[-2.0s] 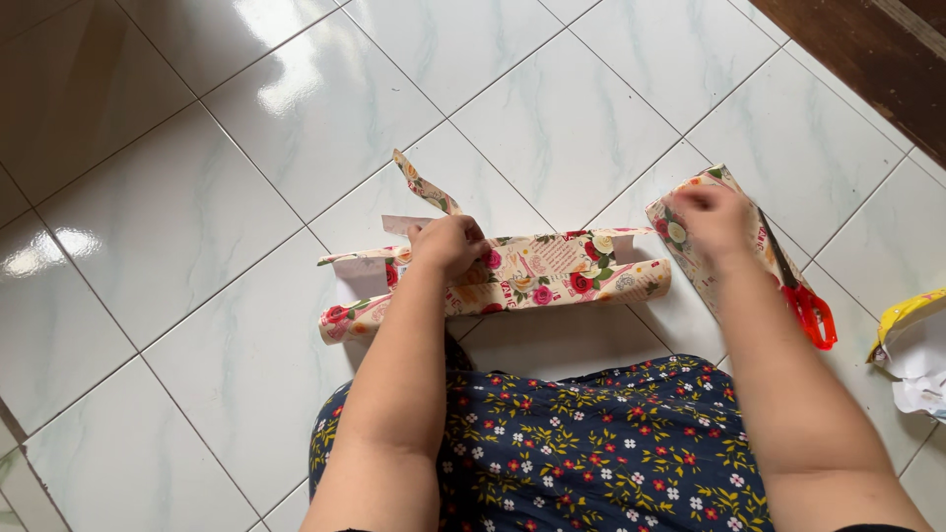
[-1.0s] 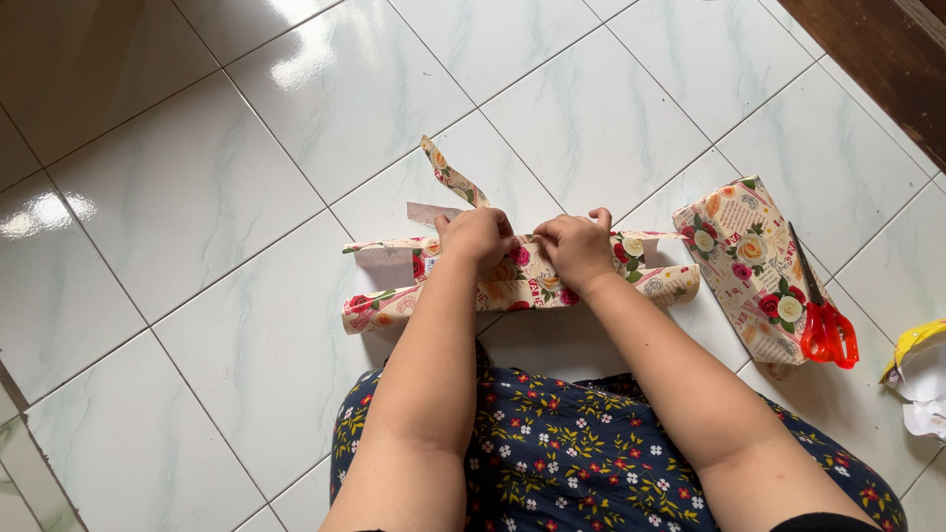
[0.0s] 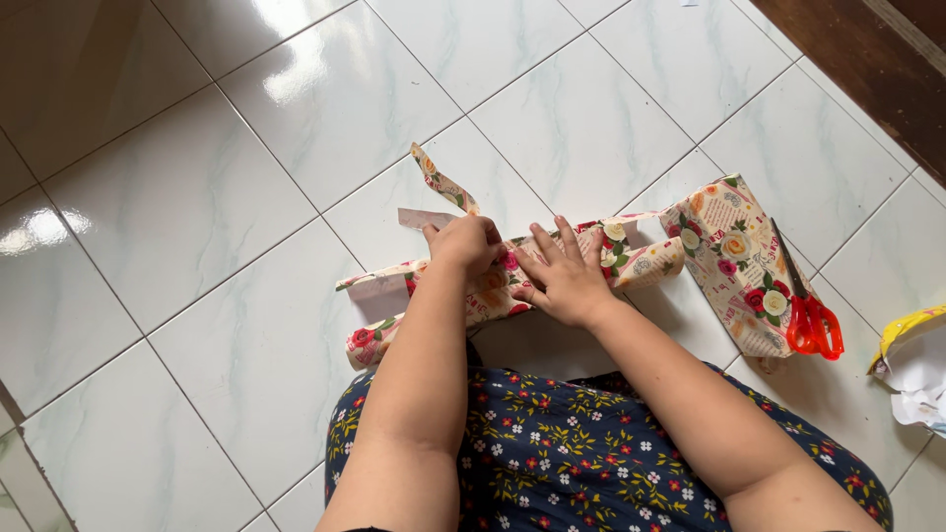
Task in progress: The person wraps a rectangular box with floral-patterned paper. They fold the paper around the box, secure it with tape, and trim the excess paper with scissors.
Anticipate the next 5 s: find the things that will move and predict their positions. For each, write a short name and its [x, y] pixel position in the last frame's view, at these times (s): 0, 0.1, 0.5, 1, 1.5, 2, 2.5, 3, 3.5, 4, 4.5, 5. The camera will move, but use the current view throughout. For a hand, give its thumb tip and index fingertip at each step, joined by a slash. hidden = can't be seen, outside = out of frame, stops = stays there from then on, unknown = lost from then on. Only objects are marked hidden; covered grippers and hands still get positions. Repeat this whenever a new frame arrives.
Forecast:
piece of clear tape: hidden hidden hidden hidden hidden hidden hidden hidden hidden [723, 242] [713, 243] [542, 236]
left hand: [499, 249]/[494, 248] [500, 250]/[495, 250] [435, 253]/[427, 249] [377, 274]/[356, 281] [422, 264]/[425, 255] [421, 271]/[413, 270] [414, 276]/[405, 276] [415, 277]/[407, 277] [416, 277]/[407, 276] [419, 277]/[410, 276] [420, 274]/[412, 276] [426, 270]/[416, 268]
right hand: [516, 295]/[519, 252] [509, 305]/[517, 236] [532, 326]/[515, 240] [456, 335]/[441, 271] [441, 340]/[438, 264] [438, 345]/[439, 265] [682, 230]/[705, 210] [694, 256]/[714, 244] [715, 240]/[715, 247] [734, 231]/[737, 233] [725, 241]/[730, 240] [559, 236]/[557, 233]

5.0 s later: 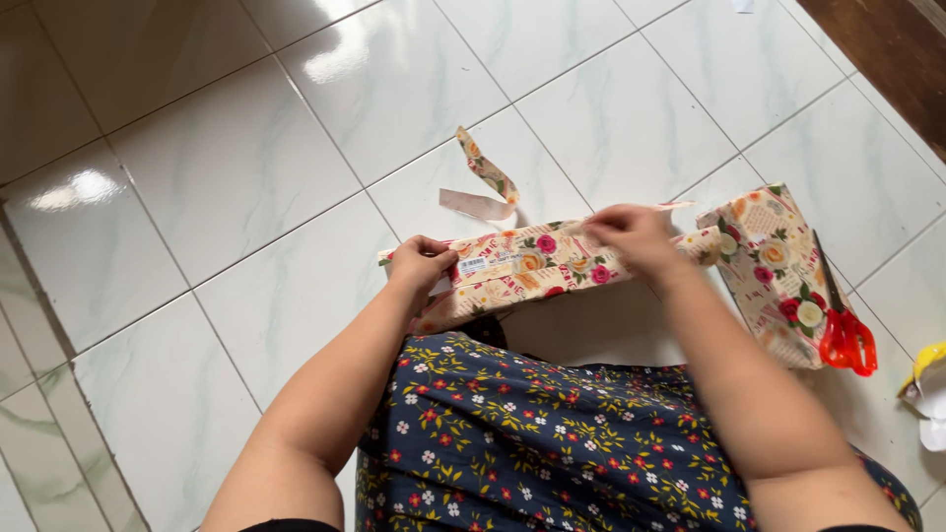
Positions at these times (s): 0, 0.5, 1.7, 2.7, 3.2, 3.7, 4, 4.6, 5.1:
long box in floral wrapping paper: [544, 265] [553, 254] [554, 252] [558, 253] [545, 258] [542, 260] [546, 264] [540, 255] [670, 237]
piece of clear tape: [573, 228] [459, 241] hidden hidden hidden hidden hidden hidden hidden
left hand: [454, 253]/[445, 251] [458, 249]/[447, 248] [457, 248]/[447, 247] [461, 241]/[441, 246] [453, 241]/[441, 244] [476, 270]/[480, 229] [511, 277]/[496, 218] [545, 291]/[519, 208] [638, 290]/[623, 198]
right hand: [591, 228]/[588, 226] [462, 231]/[465, 231] [450, 284]/[455, 229] [460, 229]/[460, 228] [589, 175]/[598, 170] unknown

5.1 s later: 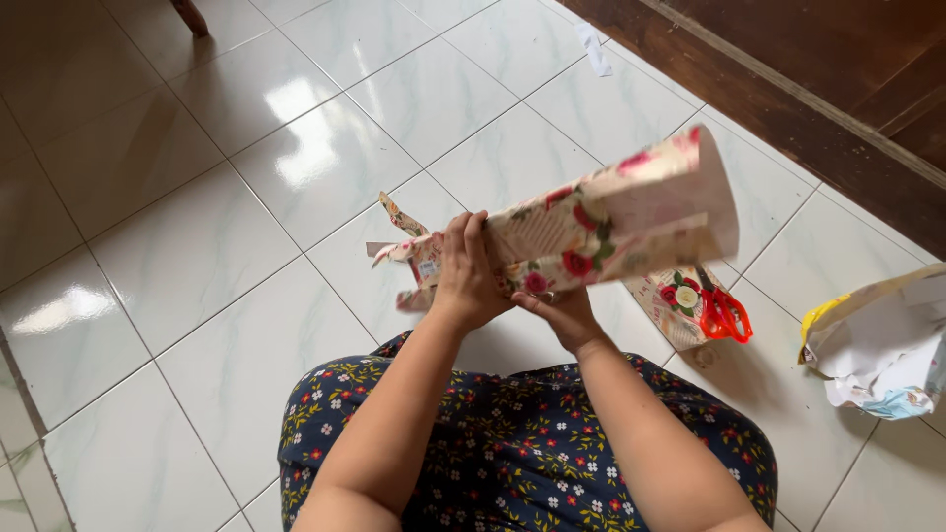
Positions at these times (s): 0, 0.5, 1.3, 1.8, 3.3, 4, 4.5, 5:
long box in floral wrapping paper: [540, 244] [563, 257] [540, 291] [542, 307] [553, 332] stops
red-handled scissors: [715, 303] [715, 303] [715, 303] [715, 303] [715, 303] [718, 284] [805, 262] [748, 259]
left hand: [524, 294]/[480, 215] [553, 342]/[491, 260] [534, 360]/[494, 241] [538, 332]/[515, 224] [597, 245]/[568, 234] [592, 237]/[580, 224] [637, 249]/[621, 215] [663, 219]/[636, 210]
right hand: [519, 298]/[530, 256] [554, 328]/[558, 267] [541, 350]/[541, 287] [578, 311]/[586, 233] [739, 254]/[755, 239] [719, 296]/[742, 262] [836, 346]/[799, 248] [803, 321]/[745, 233]

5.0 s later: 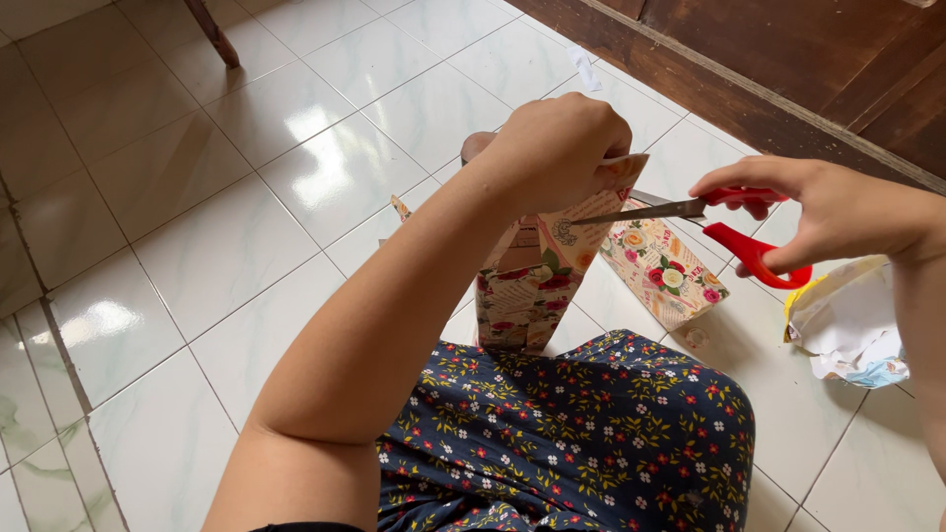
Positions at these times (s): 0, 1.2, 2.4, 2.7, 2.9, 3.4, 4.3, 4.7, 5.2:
red-handled scissors: [701, 211] [672, 209] [640, 211] [637, 210] [632, 208] [631, 208] [629, 213] [617, 209] [596, 206]
left hand: [624, 169]/[603, 166] [626, 170]/[608, 169] [616, 168]/[605, 166] [619, 167]/[607, 161] [621, 168]/[607, 163] [486, 225]/[512, 150] [516, 162]/[509, 152] [513, 160]/[513, 146] [516, 162]/[520, 147]
right hand: [749, 263]/[699, 192] [696, 254]/[666, 199] [662, 255]/[642, 197] [652, 256]/[638, 198] [645, 256]/[637, 196] [658, 248]/[640, 195] [665, 252]/[635, 193] [670, 245]/[631, 197] [637, 250]/[617, 199]

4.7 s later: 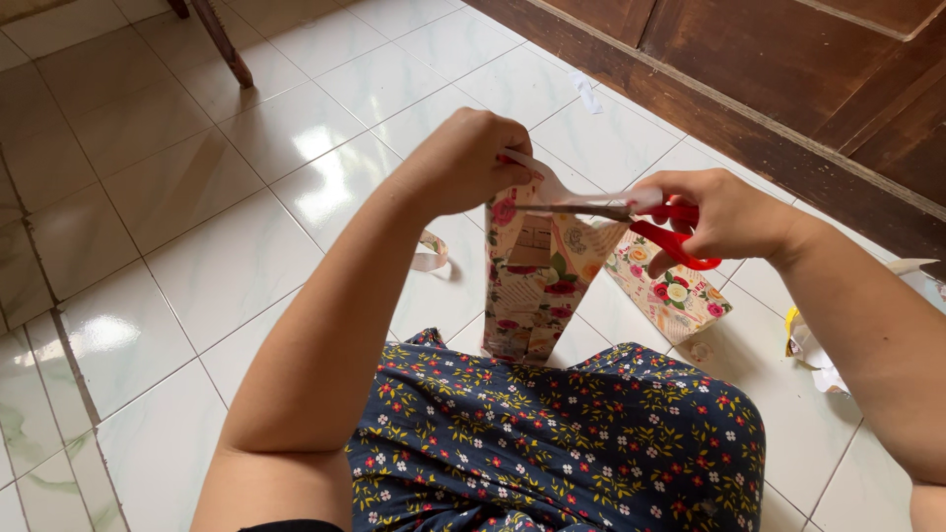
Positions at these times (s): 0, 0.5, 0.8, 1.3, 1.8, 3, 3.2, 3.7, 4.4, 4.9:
long box in floral wrapping paper: [538, 273] [538, 276] [544, 279] [544, 280] [543, 284] [568, 308] [548, 392] [538, 345] [542, 347] [541, 310]
red-handled scissors: [628, 216] [610, 214] [601, 211] [589, 212] [591, 216] [743, 316] [724, 366] hidden hidden hidden
left hand: [522, 174]/[522, 161] [525, 175]/[528, 161] [531, 177]/[532, 160] [535, 178]/[535, 162] [544, 181]/[544, 167] [429, 316]/[395, 261] [506, 425]/[523, 302] [499, 423]/[548, 364] [515, 422]/[523, 326] [526, 380]/[524, 302]
right hand: [672, 254]/[633, 209] [641, 260]/[620, 211] [635, 266]/[603, 207] [622, 261]/[597, 209] [629, 248]/[592, 209] [725, 341]/[744, 303] [718, 393]/[728, 360] [664, 427]/[661, 404] [560, 325]/[562, 323] [589, 289]/[563, 307]

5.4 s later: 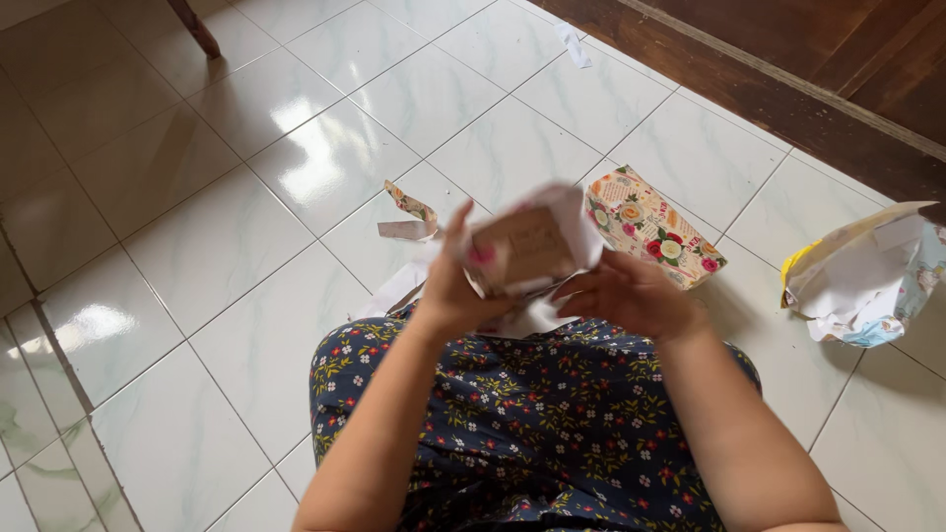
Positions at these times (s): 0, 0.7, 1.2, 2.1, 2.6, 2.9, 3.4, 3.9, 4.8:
long box in floral wrapping paper: [525, 259] [537, 267] [535, 271] stops
left hand: [514, 305]/[474, 208] [543, 286]/[486, 194] [520, 255]/[482, 199] [523, 266]/[476, 207] [517, 270]/[468, 214] [503, 283]/[496, 259] [519, 266]/[528, 251] [525, 260]/[489, 233] [514, 267]/[480, 224]
right hand: [600, 251]/[561, 259] [558, 266]/[569, 210] [548, 260]/[558, 219] [554, 261]/[609, 199] [563, 262]/[608, 202] [566, 269]/[568, 259] [561, 259]/[557, 255] [553, 257]/[550, 248] [578, 264]/[571, 219]

